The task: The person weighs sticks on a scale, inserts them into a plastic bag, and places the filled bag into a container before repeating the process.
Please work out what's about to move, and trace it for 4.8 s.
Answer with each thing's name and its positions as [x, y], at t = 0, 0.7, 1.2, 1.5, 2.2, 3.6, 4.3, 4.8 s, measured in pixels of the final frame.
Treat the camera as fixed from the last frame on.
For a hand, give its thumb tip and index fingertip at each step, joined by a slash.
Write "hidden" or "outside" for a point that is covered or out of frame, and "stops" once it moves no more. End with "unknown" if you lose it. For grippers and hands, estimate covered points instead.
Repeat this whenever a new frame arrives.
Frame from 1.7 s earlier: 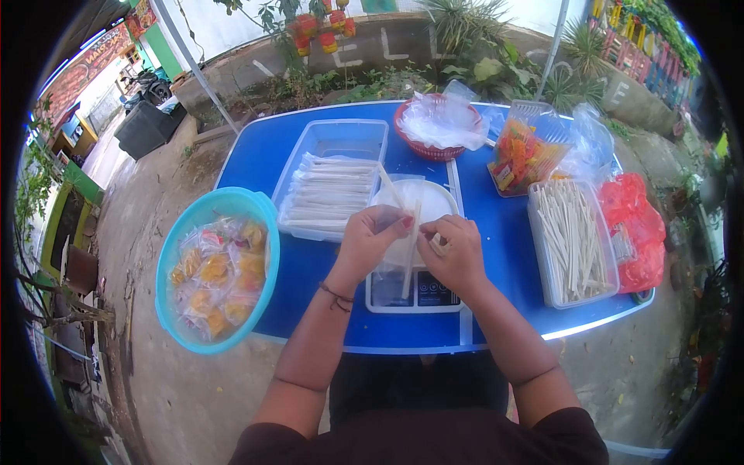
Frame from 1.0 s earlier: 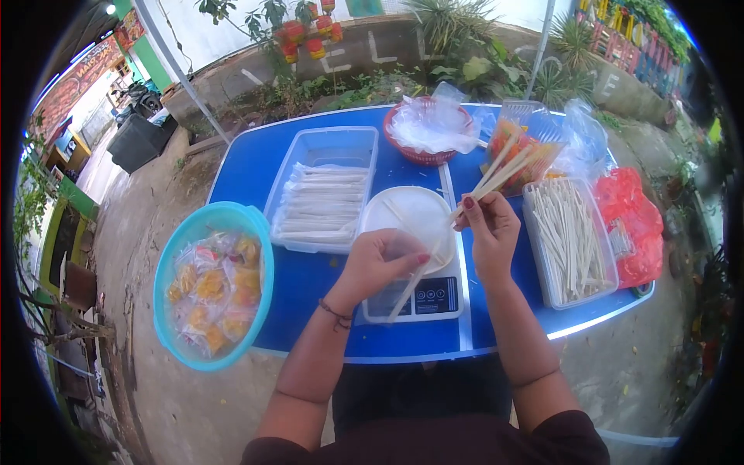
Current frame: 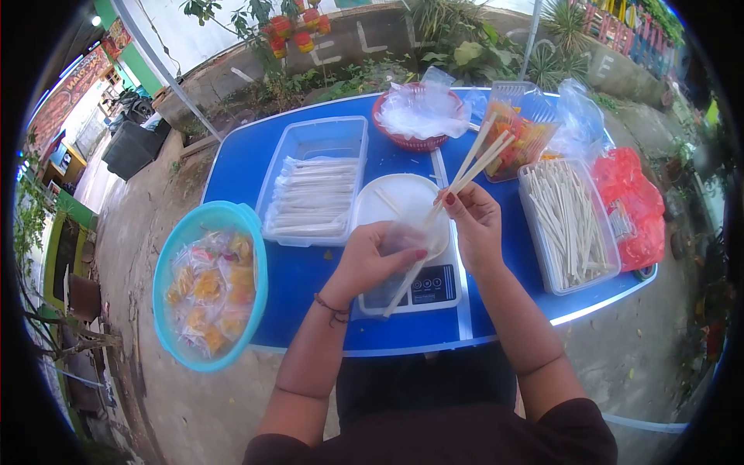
clear plastic bag: [403, 258] [396, 266] [397, 263] [397, 264] [395, 258] [370, 227] [367, 227] [364, 227]
bunch of pale sticks: [471, 171] [448, 197] [443, 203] [439, 216] [409, 255] hidden hidden hidden
small bunch of pale sticks: [396, 209] [396, 209] [396, 209] [396, 209] [396, 209] [405, 227] [402, 232] [401, 220]
left hand: [422, 256]/[419, 241] [418, 246]/[419, 240] [415, 244]/[418, 240] [415, 244]/[418, 239] [406, 230]/[408, 226] [362, 205]/[374, 200] [358, 205]/[371, 198] [355, 201]/[369, 194]
right hand: [448, 198]/[444, 197] [443, 195]/[433, 178] [455, 185]/[462, 154] [454, 189]/[460, 156] [436, 207]/[427, 203] [420, 231]/[430, 232] [422, 235]/[429, 234] [425, 230]/[424, 228]

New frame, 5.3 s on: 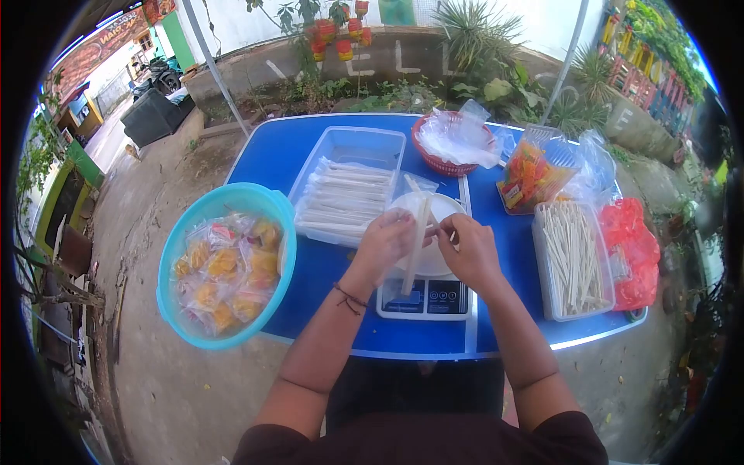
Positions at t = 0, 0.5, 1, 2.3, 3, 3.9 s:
clear plastic bag: [407, 238] [412, 239] [425, 248] [419, 241] [410, 242] [422, 250]
small bunch of pale sticks: [428, 209] [426, 208] [510, 151] hidden hidden hidden
single pale stick: hidden hidden [451, 252] [451, 252] hidden [456, 188]
left hand: [408, 217]/[418, 215] [416, 218]/[427, 216] [434, 233]/[434, 234] [416, 218]/[427, 216] [418, 221]/[420, 214] [437, 241]/[440, 225]
right hand: [441, 235]/[445, 234] [442, 231]/[441, 226] [495, 166]/[489, 166] [459, 197]/[453, 195] [458, 243]/[459, 238] [463, 183]/[466, 167]

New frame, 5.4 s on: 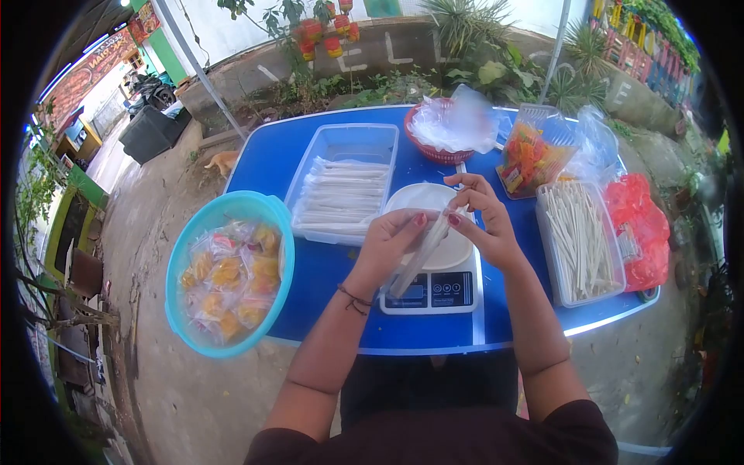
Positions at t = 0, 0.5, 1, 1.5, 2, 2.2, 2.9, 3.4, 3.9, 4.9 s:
clear plastic bag: [418, 248] [417, 240] [433, 249] [406, 236] [417, 221] [417, 219] [398, 213] [397, 211] [393, 228] [393, 209]
left hand: [420, 216]/[433, 216] [418, 215]/[430, 215] [442, 249]/[442, 237] [400, 207]/[393, 191] [391, 198]/[389, 180] [409, 214]/[409, 203] [394, 207]/[390, 196] [388, 207]/[390, 200] [348, 195]/[350, 183] [391, 204]/[394, 200]
right hand: [454, 220]/[453, 213] [450, 224]/[451, 218] [473, 200]/[468, 199] [419, 259]/[421, 246] [432, 242]/[431, 233] [428, 241]/[428, 229] [433, 238]/[421, 215] [437, 240]/[415, 209] [432, 244]/[413, 215] [435, 232]/[413, 207]

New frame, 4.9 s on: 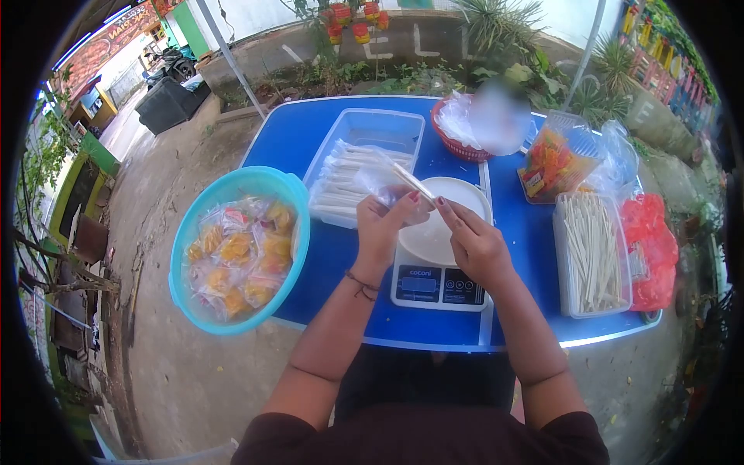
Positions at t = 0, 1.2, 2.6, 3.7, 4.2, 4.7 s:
clear plastic bag: [416, 199] [425, 189] [414, 183] [423, 183] [383, 125] [363, 130]
left hand: [415, 194]/[418, 190] [427, 198]/[428, 196] [411, 188]/[409, 176] [427, 198]/[419, 180] [392, 143]/[380, 135] [368, 159]/[367, 152]
right hand: [456, 227]/[437, 199] [459, 224]/[452, 202] [459, 217]/[454, 206] [448, 228]/[454, 212] [411, 159]/[413, 147] [393, 139]/[386, 134]

